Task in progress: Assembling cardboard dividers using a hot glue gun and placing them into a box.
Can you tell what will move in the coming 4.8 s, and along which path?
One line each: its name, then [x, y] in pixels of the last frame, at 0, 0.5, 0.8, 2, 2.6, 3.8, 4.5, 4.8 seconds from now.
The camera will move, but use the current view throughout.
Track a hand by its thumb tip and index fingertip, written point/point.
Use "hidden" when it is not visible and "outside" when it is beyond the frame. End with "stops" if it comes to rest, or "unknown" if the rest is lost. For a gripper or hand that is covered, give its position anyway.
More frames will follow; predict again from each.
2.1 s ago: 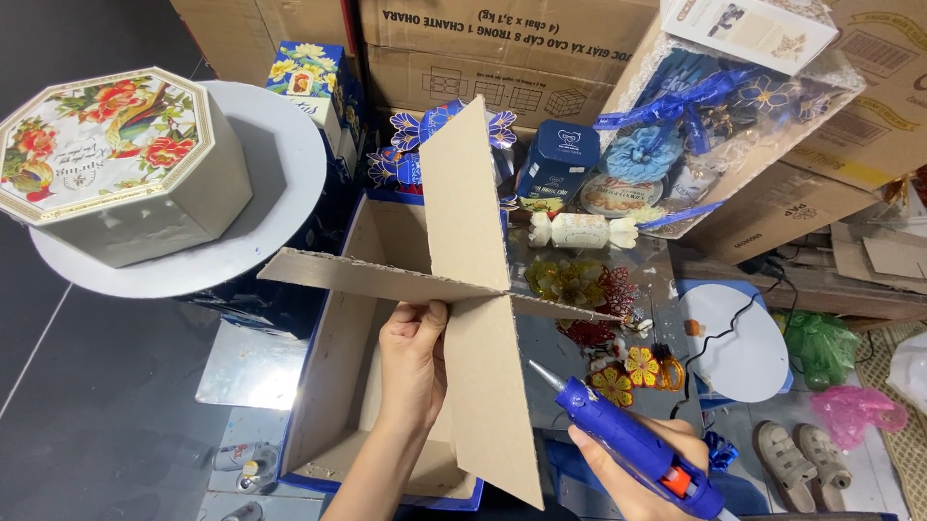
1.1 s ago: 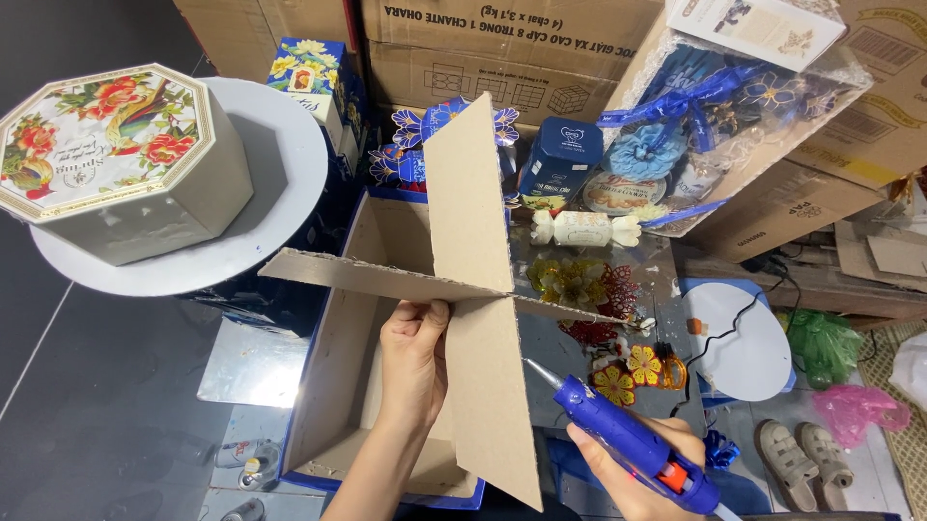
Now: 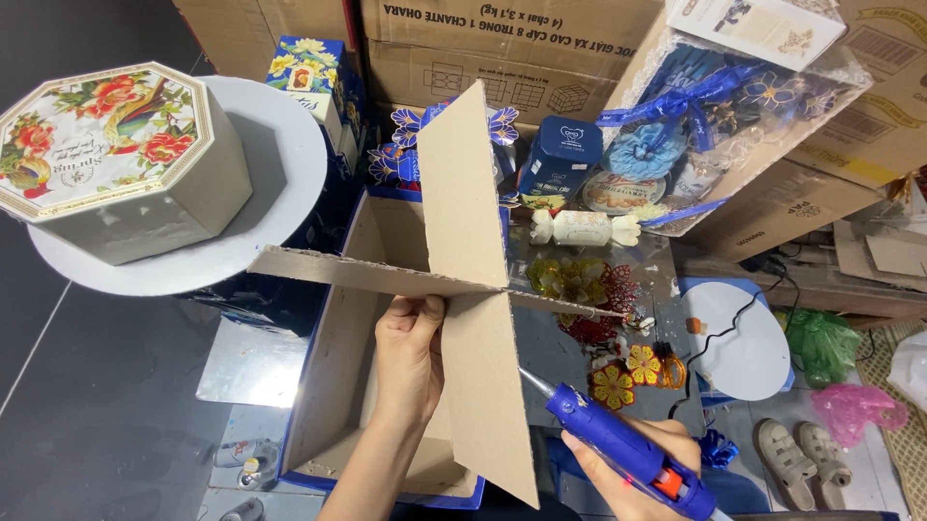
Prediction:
cross-shaped cardboard divider: [463, 287] [462, 285] [459, 282] [457, 282] [456, 282] [451, 277] [451, 277] [445, 273]
left hand: [437, 300]/[434, 283] [435, 299]/[432, 282] [431, 296]/[429, 281] [430, 297]/[428, 284] [429, 297]/[426, 283] [423, 294]/[420, 285] stops
right hand: [563, 436]/[583, 436] [563, 434]/[579, 435] [572, 438]/[601, 448] [567, 437]/[584, 431] [565, 437]/[577, 435] [567, 439]/[580, 428] [560, 441]/[572, 432] [562, 441]/[572, 429]

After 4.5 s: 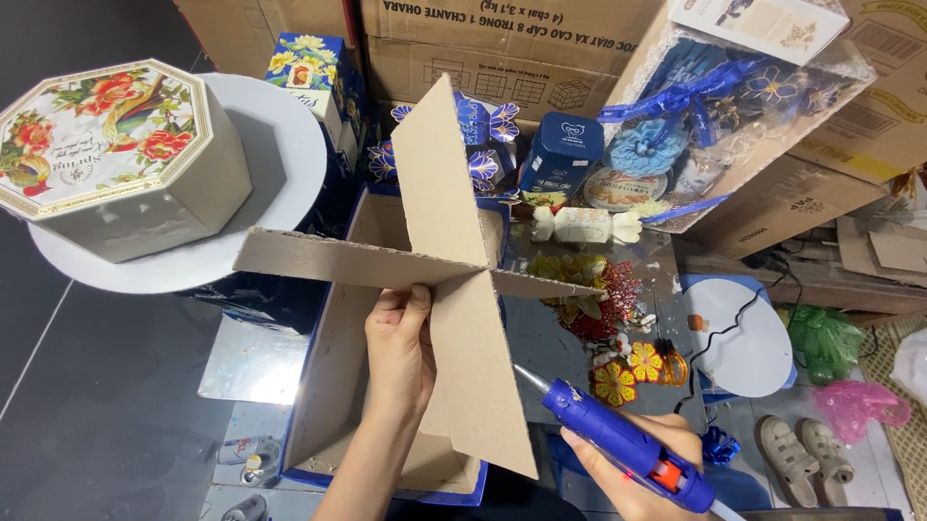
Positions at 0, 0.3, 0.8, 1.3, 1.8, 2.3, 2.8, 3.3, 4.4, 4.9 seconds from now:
cross-shaped cardboard divider: [450, 274] [445, 269] [445, 269] [443, 267] [441, 267] [442, 267] [437, 263] [437, 263] [432, 261] [429, 259]
left hand: [423, 290]/[419, 279] [417, 287]/[416, 277] [417, 286]/[417, 283] [415, 286]/[413, 282] [414, 285]/[412, 284] [413, 285]/[412, 282] [409, 284]/[407, 277] [410, 285]/[407, 280] [404, 283]/[402, 272] [401, 282]/[398, 268]

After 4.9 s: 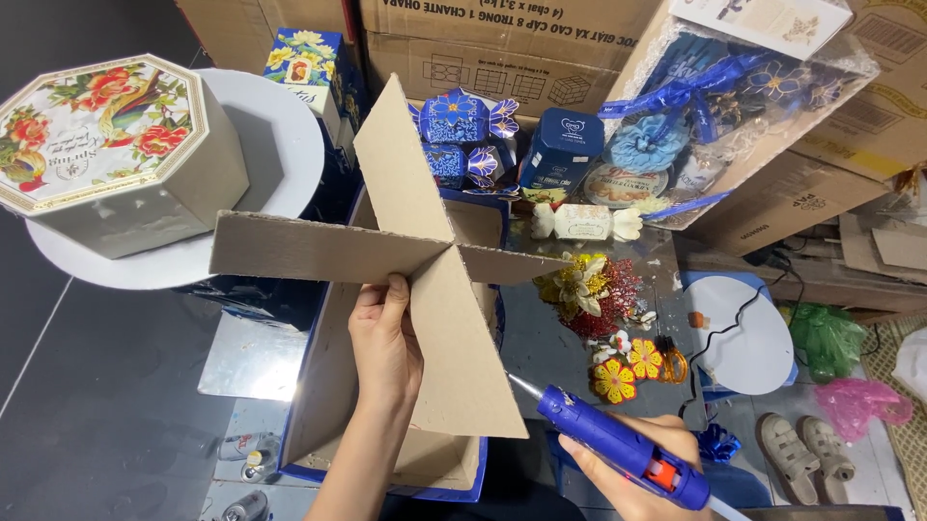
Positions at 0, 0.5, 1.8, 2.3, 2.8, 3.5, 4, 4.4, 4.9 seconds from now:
cross-shaped cardboard divider: [427, 256] [423, 255] [413, 251] [413, 251] [408, 249] [416, 253] [418, 255] [410, 252] [406, 249]
left hand: [399, 279]/[396, 265] [394, 279]/[391, 265] [382, 276]/[380, 261] [382, 276]/[380, 262] [379, 276]/[376, 258] [385, 279]/[382, 262] [387, 280]/[385, 267] [381, 279]/[379, 266] [378, 277]/[375, 260]
right hand: [561, 441]/[568, 419] [555, 446]/[562, 425] [556, 446]/[562, 434] [557, 445]/[559, 434] [567, 441]/[576, 440] [560, 447]/[565, 434] stops

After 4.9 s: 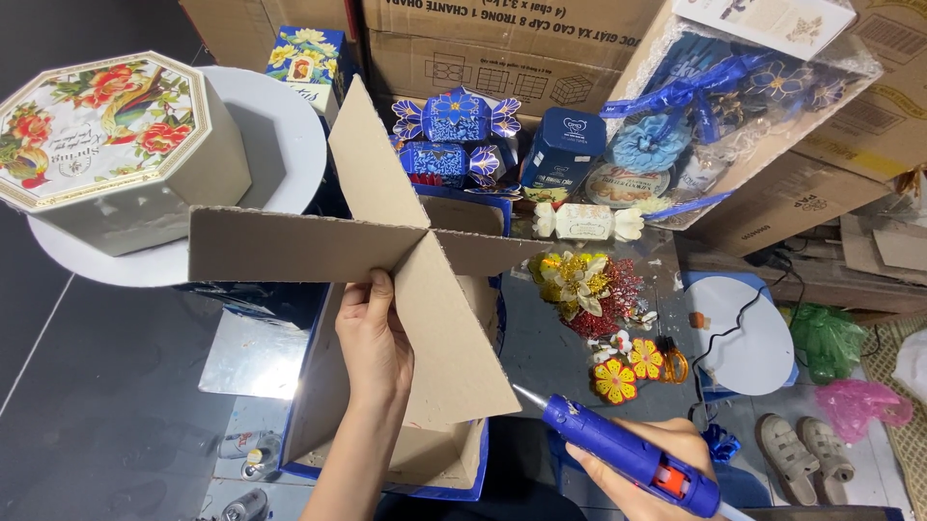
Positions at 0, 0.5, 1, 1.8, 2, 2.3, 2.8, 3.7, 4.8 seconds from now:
cross-shaped cardboard divider: [408, 247] [404, 246] [403, 244] [503, 311] [504, 320] [491, 322] [491, 324] [477, 335] [441, 326]
blue hot glue gun: [627, 450] [629, 456] [629, 458] [858, 356] [848, 331] [755, 361] [759, 370] [870, 349] [868, 353]
left hand: [380, 275]/[377, 258] [377, 274]/[373, 259] [373, 274]/[372, 261] [478, 302]/[474, 316] [478, 308]/[478, 318] [474, 312]/[492, 303] [476, 314]/[480, 321] [468, 320]/[463, 324] [427, 315]/[435, 317]
right hand: [567, 448]/[571, 428] [572, 454]/[576, 431] [579, 464]/[584, 452] [840, 380]/[798, 336] [774, 331]/[739, 324] [690, 345]/[701, 365] [754, 312]/[640, 305] [804, 325]/[791, 302] [829, 356]/[835, 355]

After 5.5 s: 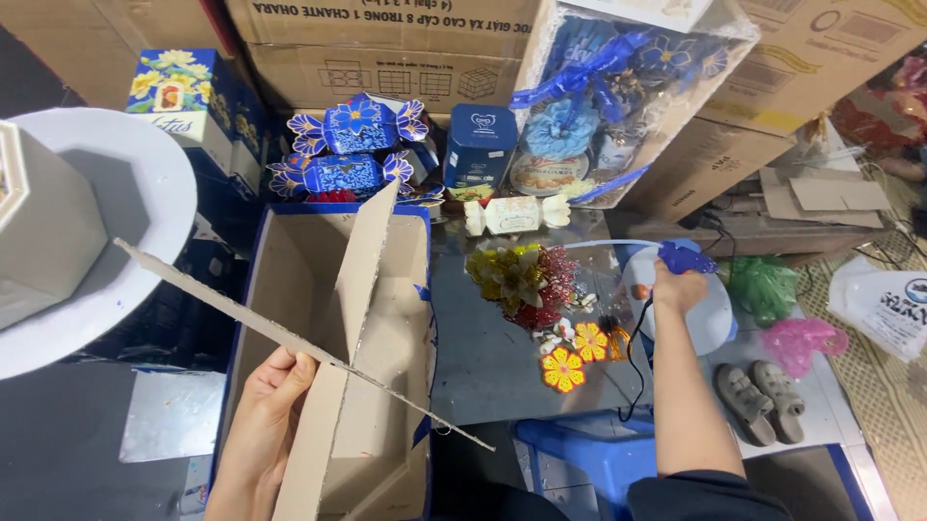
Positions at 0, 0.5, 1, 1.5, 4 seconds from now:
cross-shaped cardboard divider: [338, 362] [360, 365] [356, 343] [257, 345] outside
blue hot glue gun: [684, 260] [575, 238] [566, 243] [561, 254] [561, 254]
open blue cardboard box: [333, 355] [333, 355] [333, 355] [333, 355] [407, 407]
left hand: [315, 355]/[328, 350] [313, 359]/[325, 342] [316, 353]/[331, 337] [187, 351]/[206, 321] outside
right hand: [655, 255]/[668, 272] [561, 246]/[584, 246] [569, 256]/[583, 248] [520, 327]/[492, 322] outside/[376, 515]

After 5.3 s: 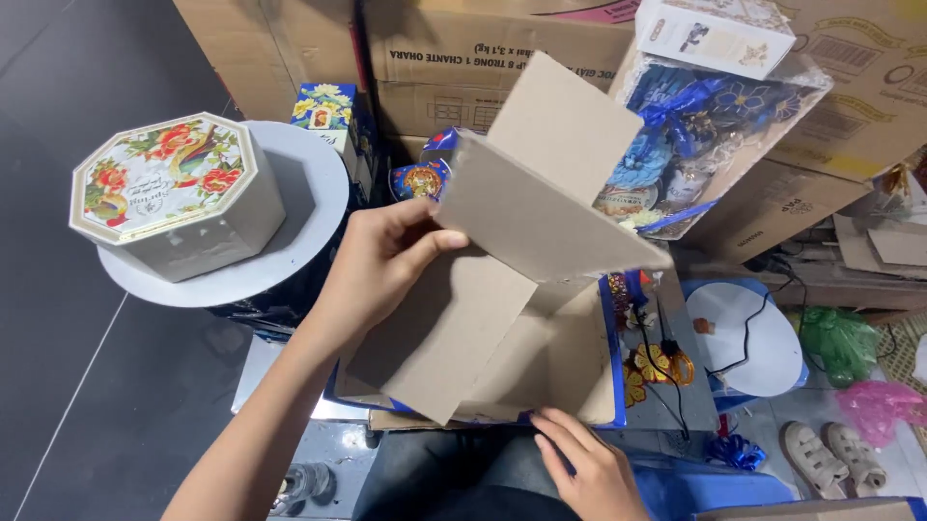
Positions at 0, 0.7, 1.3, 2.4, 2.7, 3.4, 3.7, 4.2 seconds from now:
cross-shaped cardboard divider: [514, 246] [519, 311] [491, 325] [474, 339] [473, 335] [473, 338] [474, 336] [450, 340]
open blue cardboard box: [521, 355] [475, 344] stops
left hand: [464, 238]/[459, 240] [488, 309]/[499, 308] [456, 334]/[472, 331] [413, 364]/[446, 322] [417, 360]/[442, 315] [415, 377]/[450, 318] [413, 377]/[447, 317] [340, 345]/[326, 329]
right hand: [543, 438]/[534, 418] [574, 378]/[591, 343] [533, 373]/[536, 370] [531, 383]/[539, 386] [539, 382]/[537, 389] [519, 371]/[529, 391] [520, 370]/[531, 382] [432, 328]/[444, 294]

